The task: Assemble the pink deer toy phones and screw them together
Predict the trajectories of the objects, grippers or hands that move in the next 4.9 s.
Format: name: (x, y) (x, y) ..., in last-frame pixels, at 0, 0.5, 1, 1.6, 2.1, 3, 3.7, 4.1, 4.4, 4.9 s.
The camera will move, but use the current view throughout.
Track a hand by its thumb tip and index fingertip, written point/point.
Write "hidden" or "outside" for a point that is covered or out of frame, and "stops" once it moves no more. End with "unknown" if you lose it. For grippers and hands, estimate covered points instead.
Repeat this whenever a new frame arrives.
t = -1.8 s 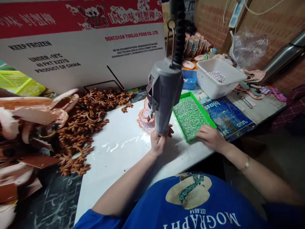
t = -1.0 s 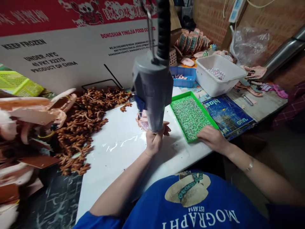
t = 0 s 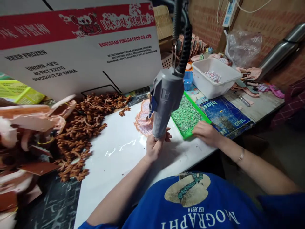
green screw tray: (188, 116) (194, 125) (195, 128) (186, 115) (189, 117) (191, 117) (194, 126) (195, 125) (188, 116) (197, 125)
grey electric screwdriver: (165, 101) (160, 102) (148, 100) (169, 99) (175, 98) (169, 101) (165, 98) (159, 100) (169, 98) (164, 101)
right hand: (196, 137)/(195, 138) (202, 146)/(199, 147) (204, 145)/(198, 146) (196, 138)/(193, 139) (196, 138)/(194, 139) (196, 135)/(195, 136) (205, 148)/(201, 149) (202, 144)/(199, 144) (196, 136)/(195, 138) (204, 144)/(199, 145)

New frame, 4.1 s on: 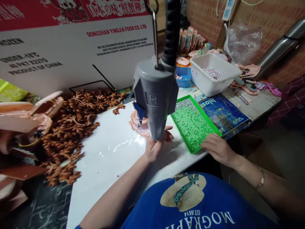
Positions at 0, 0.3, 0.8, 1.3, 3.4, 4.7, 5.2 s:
green screw tray: (193, 123) (186, 113) (195, 123) (196, 130) (188, 120) (189, 117) (195, 119)
grey electric screwdriver: (155, 97) (166, 95) (160, 98) (149, 102) (167, 98) (165, 93) (165, 92)
right hand: (200, 142)/(197, 143) (194, 135)/(193, 136) (202, 142)/(197, 144) (204, 149)/(198, 150) (172, 112)/(167, 105) (191, 111)/(188, 113) (193, 95)/(189, 96)

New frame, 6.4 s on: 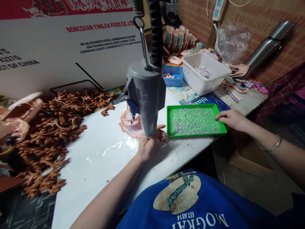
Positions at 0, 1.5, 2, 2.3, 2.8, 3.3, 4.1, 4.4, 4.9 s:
green screw tray: (195, 121) (184, 119) (182, 112) (185, 120) (181, 109) (182, 110) (182, 110) (185, 113) (183, 112)
grey electric screwdriver: (147, 95) (153, 101) (158, 96) (140, 100) (154, 100) (158, 103) (157, 102) (149, 98) (158, 101)
right hand: (219, 119)/(214, 120) (189, 139)/(184, 138) (187, 134)/(185, 134) (192, 141)/(188, 141) (187, 131)/(185, 132) (189, 132)/(187, 132) (189, 133)/(188, 133) (194, 136)/(192, 137) (192, 136)/(190, 137)

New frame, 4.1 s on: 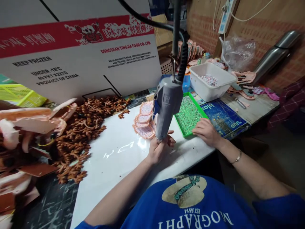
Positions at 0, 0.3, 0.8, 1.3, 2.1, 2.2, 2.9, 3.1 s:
green screw tray: (189, 114) (192, 118) (190, 116) (196, 123) (196, 125) (197, 126) (198, 131) (191, 117)
grey electric screwdriver: (167, 106) (160, 103) (168, 105) (168, 104) (165, 103) (158, 102) (167, 101) (153, 94)
right hand: (196, 136)/(195, 137) (200, 140)/(199, 141) (199, 140)/(197, 141) (202, 142)/(199, 143) (203, 143)/(200, 145) (204, 144)/(200, 145) (209, 147)/(204, 148) (203, 140)/(201, 141)

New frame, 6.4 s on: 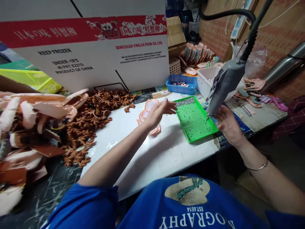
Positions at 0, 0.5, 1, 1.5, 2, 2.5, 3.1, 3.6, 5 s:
left hand: (169, 100)/(178, 106) (182, 163)/(187, 160) (168, 174)/(174, 169) (167, 171)/(173, 167) (166, 173)/(173, 168) (165, 174)/(173, 167) (165, 174)/(172, 166) (165, 173)/(173, 168) (169, 173)/(174, 168)
right hand: (217, 124)/(216, 106) (207, 102)/(197, 102) (184, 101)/(185, 103) (181, 114)/(181, 110) (184, 113)/(186, 115) (185, 114)/(185, 115) (185, 112)/(185, 112) unknown

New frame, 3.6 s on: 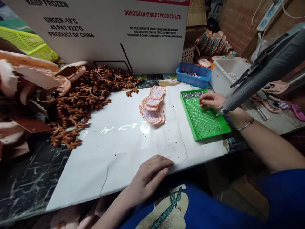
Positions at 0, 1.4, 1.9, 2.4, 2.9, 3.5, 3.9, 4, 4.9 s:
pink toy phone shell: hidden hidden hidden hidden outside outside (132, 140) (140, 143) (147, 144)
green and brown circuit board: hidden hidden hidden hidden hidden (44, 154) (164, 153) (168, 150) (165, 154)
left hand: (166, 170)/(176, 166) (171, 171)/(176, 166) (150, 163)/(156, 159) (37, 97)/(40, 91) outside outside (126, 152)/(129, 147) (135, 150)/(137, 145) (165, 169)/(170, 161)

